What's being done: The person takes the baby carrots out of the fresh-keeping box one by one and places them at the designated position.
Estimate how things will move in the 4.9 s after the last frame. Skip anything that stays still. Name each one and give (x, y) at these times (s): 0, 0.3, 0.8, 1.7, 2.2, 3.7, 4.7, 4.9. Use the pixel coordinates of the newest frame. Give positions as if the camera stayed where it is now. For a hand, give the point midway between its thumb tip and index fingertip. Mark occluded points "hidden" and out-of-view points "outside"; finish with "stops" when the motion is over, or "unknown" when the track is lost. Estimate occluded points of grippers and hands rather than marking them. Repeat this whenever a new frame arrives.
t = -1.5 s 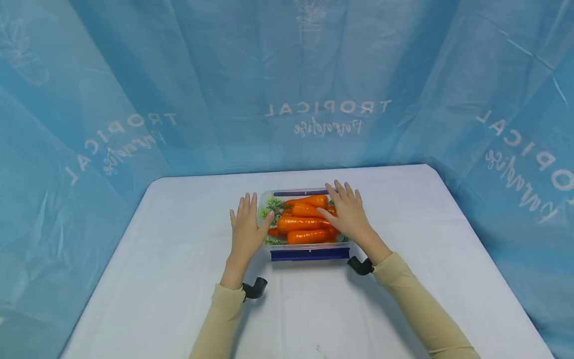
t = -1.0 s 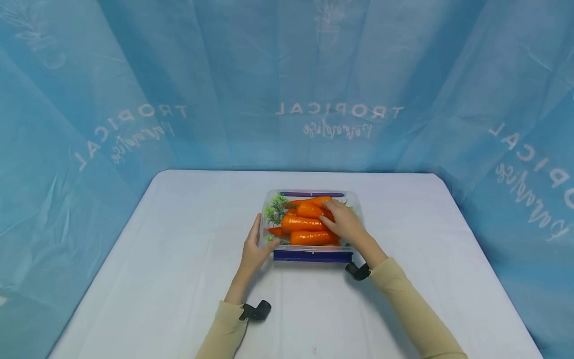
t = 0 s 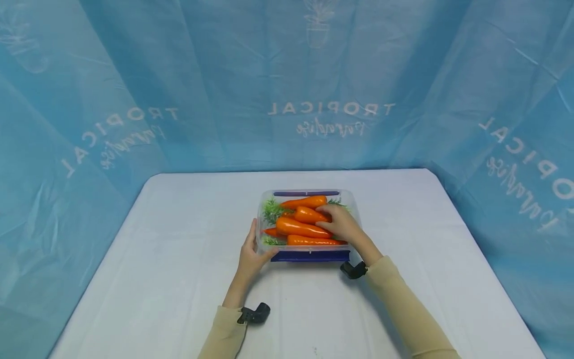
orange carrot with green top: (313, 216) (315, 213) (329, 202) (363, 214) (362, 219) hidden (365, 234) (365, 234)
right hand: (309, 216) (309, 212) (325, 205) (361, 217) (356, 219) (327, 208) (299, 225) (299, 227)

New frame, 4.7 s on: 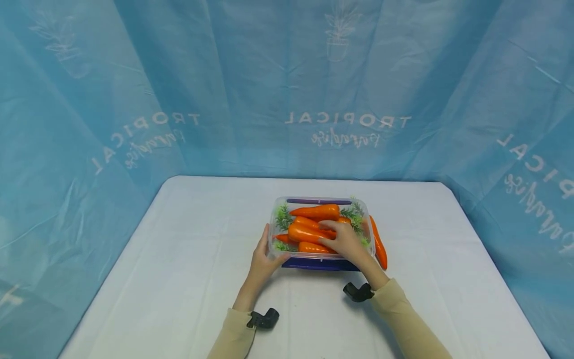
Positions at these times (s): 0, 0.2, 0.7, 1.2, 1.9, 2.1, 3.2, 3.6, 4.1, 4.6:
orange carrot with green top: (313, 234) (313, 235) (313, 234) (315, 231) (322, 219) (329, 214) (376, 205) (387, 207) (389, 214) (386, 219)
right hand: (312, 231) (311, 233) (311, 234) (313, 231) (323, 222) (331, 218) (379, 211) (389, 214) (388, 220) (386, 225)

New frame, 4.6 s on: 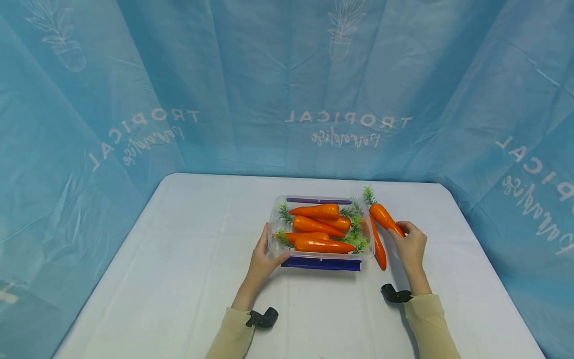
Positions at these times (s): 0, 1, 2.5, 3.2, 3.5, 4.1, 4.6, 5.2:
right hand: (385, 225) (381, 231) (366, 213) (326, 222) (322, 227) (319, 237) stops

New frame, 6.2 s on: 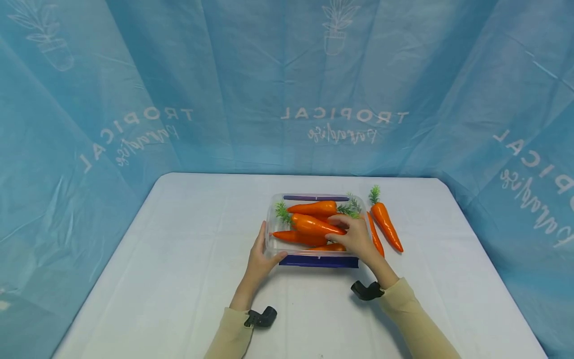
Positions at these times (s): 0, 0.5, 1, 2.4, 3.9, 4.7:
orange carrot with green top: (318, 226) (326, 220) (344, 210) (388, 200) (399, 216) (396, 228)
right hand: (320, 227) (327, 223) (345, 216) (388, 206) (398, 221) (391, 228)

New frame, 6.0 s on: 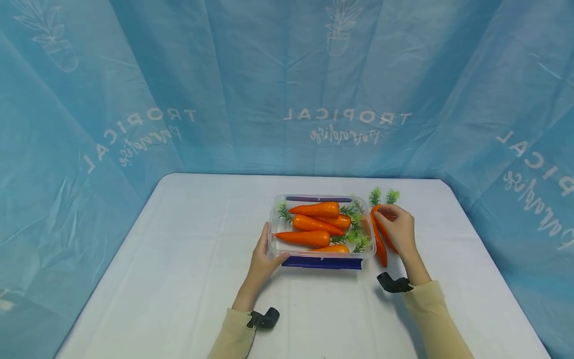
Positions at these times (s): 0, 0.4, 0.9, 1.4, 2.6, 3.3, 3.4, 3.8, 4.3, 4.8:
orange carrot with green top: (318, 209) (318, 209) (318, 209) (318, 209) (317, 210) (318, 212) (318, 212) (317, 204) (332, 197) (359, 190)
right hand: (368, 210) (346, 203) (334, 204) (325, 195) (317, 203) (318, 212) (319, 211) (321, 205) (335, 200) (362, 195)

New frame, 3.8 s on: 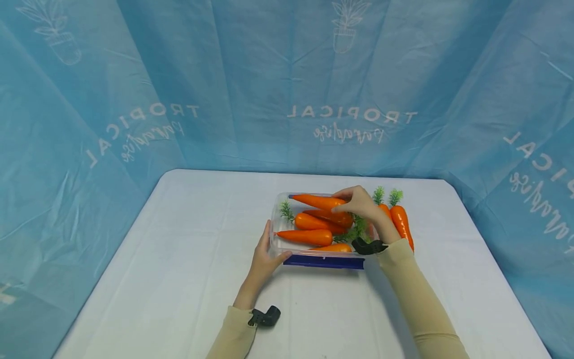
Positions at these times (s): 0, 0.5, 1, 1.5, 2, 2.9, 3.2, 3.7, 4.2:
orange carrot with green top: (320, 202) (336, 197) (364, 190) (398, 198) (415, 211) (416, 227) (415, 227) (420, 233) (420, 233)
right hand: (324, 203) (339, 199) (366, 195) (398, 204) (413, 216) (414, 234) (413, 234) (412, 223) (379, 211)

